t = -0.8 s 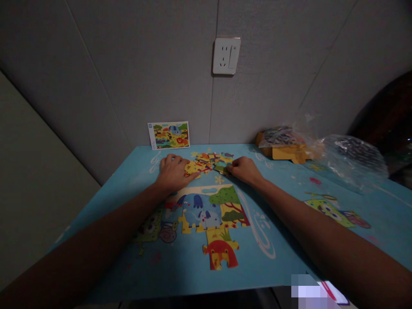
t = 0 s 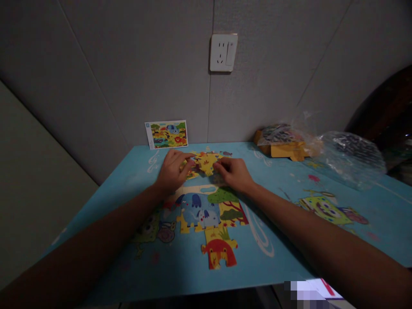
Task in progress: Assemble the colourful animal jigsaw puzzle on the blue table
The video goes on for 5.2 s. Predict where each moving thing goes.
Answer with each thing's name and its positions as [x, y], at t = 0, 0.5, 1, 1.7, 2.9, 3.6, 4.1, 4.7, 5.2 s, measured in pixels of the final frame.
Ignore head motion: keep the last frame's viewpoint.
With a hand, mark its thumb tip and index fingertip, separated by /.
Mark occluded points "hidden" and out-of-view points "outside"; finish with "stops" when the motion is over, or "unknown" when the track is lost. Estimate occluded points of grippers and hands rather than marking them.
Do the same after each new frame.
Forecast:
yellow puzzle piece with green bush: hidden hidden hidden [189, 169] [191, 172] [192, 169] [201, 171] [204, 168] [204, 169]
yellow puzzle piece with small markings: [206, 163] [222, 162] hidden hidden hidden hidden hidden hidden hidden
left hand: [193, 164]/[195, 158] [192, 172]/[187, 162] [196, 169]/[198, 165] [184, 173]/[188, 163] [196, 177]/[189, 150] [195, 177]/[194, 154] [203, 181]/[204, 156] [199, 178]/[202, 157] [199, 178]/[202, 158]
right hand: [215, 166]/[218, 175] [228, 161]/[231, 163] [209, 173]/[214, 179] [226, 160]/[233, 157] [216, 167]/[220, 154] [216, 167]/[219, 154] [208, 183]/[203, 159] [211, 180]/[207, 159] [212, 180]/[208, 159]

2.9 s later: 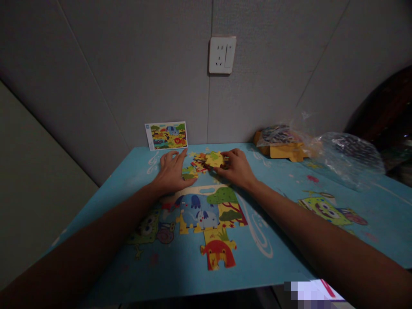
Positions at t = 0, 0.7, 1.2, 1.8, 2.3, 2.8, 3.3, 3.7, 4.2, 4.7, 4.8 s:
yellow puzzle piece with green bush: [190, 173] [191, 170] [200, 172] [203, 169] stops
left hand: [195, 178]/[188, 151] [194, 178]/[194, 155] [202, 182]/[203, 157] [198, 179]/[201, 158] stops
right hand: [215, 168]/[219, 155] [215, 168]/[218, 155] [207, 184]/[203, 160] [211, 181]/[207, 159] stops

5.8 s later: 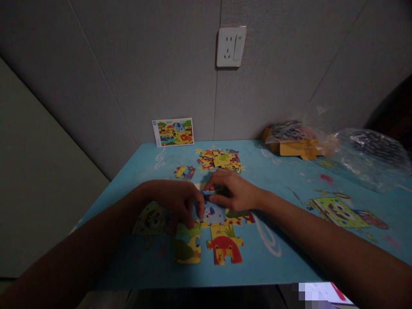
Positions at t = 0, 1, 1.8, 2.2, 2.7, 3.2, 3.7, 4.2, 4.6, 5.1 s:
yellow puzzle piece with green bush: [187, 244] [200, 247] [201, 248] [200, 249] [200, 249] [198, 251] [199, 251] [199, 251] [198, 251] [204, 251]
left hand: [196, 235]/[200, 221] [201, 242]/[209, 227] [193, 260]/[213, 231] [195, 263]/[208, 230] [192, 266]/[209, 230] [204, 260]/[201, 228] [199, 260]/[208, 235] [200, 262]/[208, 234] [203, 264]/[208, 233] [202, 288]/[211, 234]
right hand: [212, 201]/[207, 194] [211, 201]/[206, 196] [211, 200]/[206, 196] [211, 200]/[206, 196] [211, 202]/[206, 197] [211, 202]/[206, 197] [211, 202]/[206, 197] [211, 202]/[207, 197] [212, 195]/[208, 191] [215, 185]/[211, 172]

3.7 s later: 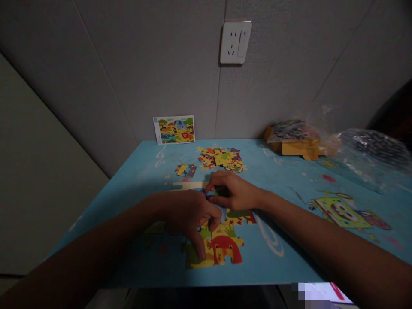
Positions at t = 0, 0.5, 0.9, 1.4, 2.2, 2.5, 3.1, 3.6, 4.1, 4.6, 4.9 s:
yellow puzzle piece with green bush: [200, 250] [199, 250] [199, 250] [204, 249] [209, 254] [208, 251] [206, 245] [204, 241] [203, 240] [199, 240] [199, 240]
assembled elephant and lion puzzle section: [223, 215] [223, 215] [223, 215] [223, 215] [223, 208] [222, 207] [222, 205] stops
left hand: [200, 258]/[209, 233] [201, 260]/[209, 232] [204, 263]/[209, 232] [204, 287]/[213, 233] [207, 266]/[217, 251] [206, 261]/[217, 257] [208, 256]/[216, 254] [211, 272]/[213, 226] [207, 277]/[211, 225] [206, 184]/[202, 168] [204, 185]/[203, 166]
right hand: [212, 200]/[208, 196] [212, 200]/[208, 195] [213, 193]/[209, 189] [217, 183]/[213, 170] [213, 194]/[206, 176] [211, 192]/[207, 173] [209, 187]/[208, 172] [209, 186]/[208, 171] [210, 187]/[207, 171] [208, 183]/[210, 166] [208, 186]/[208, 169]

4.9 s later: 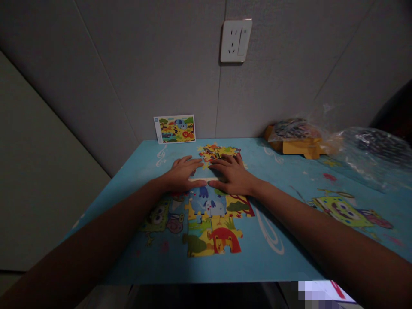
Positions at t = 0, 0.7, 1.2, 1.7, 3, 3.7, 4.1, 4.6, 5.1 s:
yellow puzzle piece with green bush: [200, 238] [196, 240] [198, 239] [203, 225] [241, 157] hidden hidden hidden hidden
yellow puzzle piece with red and purple pattern: hidden hidden hidden hidden hidden hidden [219, 165] [213, 161] [205, 159]
left hand: [205, 184]/[203, 165] [204, 190]/[207, 169] [204, 191]/[207, 169] [203, 190]/[206, 170] [211, 190]/[215, 181] [199, 169]/[198, 160] [201, 170]/[203, 158] [203, 179]/[209, 156] [195, 166]/[201, 157]
right hand: [209, 185]/[208, 168] [195, 267]/[181, 225] [198, 264]/[180, 229] [200, 230]/[194, 231] [234, 153]/[238, 152] [227, 161]/[228, 157] [221, 171]/[217, 165] [219, 165]/[216, 164] [216, 176]/[218, 160]

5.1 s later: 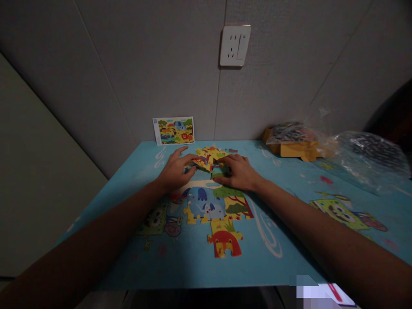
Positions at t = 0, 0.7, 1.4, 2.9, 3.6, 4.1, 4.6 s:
yellow puzzle piece with grass tuft: [218, 154] [218, 154] [218, 154] [218, 154] [214, 164] [212, 190] [217, 192]
left hand: [194, 168]/[199, 159] [189, 180]/[209, 156] [188, 179]/[206, 155] [184, 170]/[193, 161] [188, 177]/[208, 160] [195, 184]/[213, 181] [210, 203]/[215, 176]
right hand: [215, 179]/[217, 162] [218, 164]/[218, 164] [216, 171]/[217, 164] [217, 172]/[214, 162] [221, 162]/[213, 159] [223, 164]/[217, 159] [216, 183]/[215, 176]

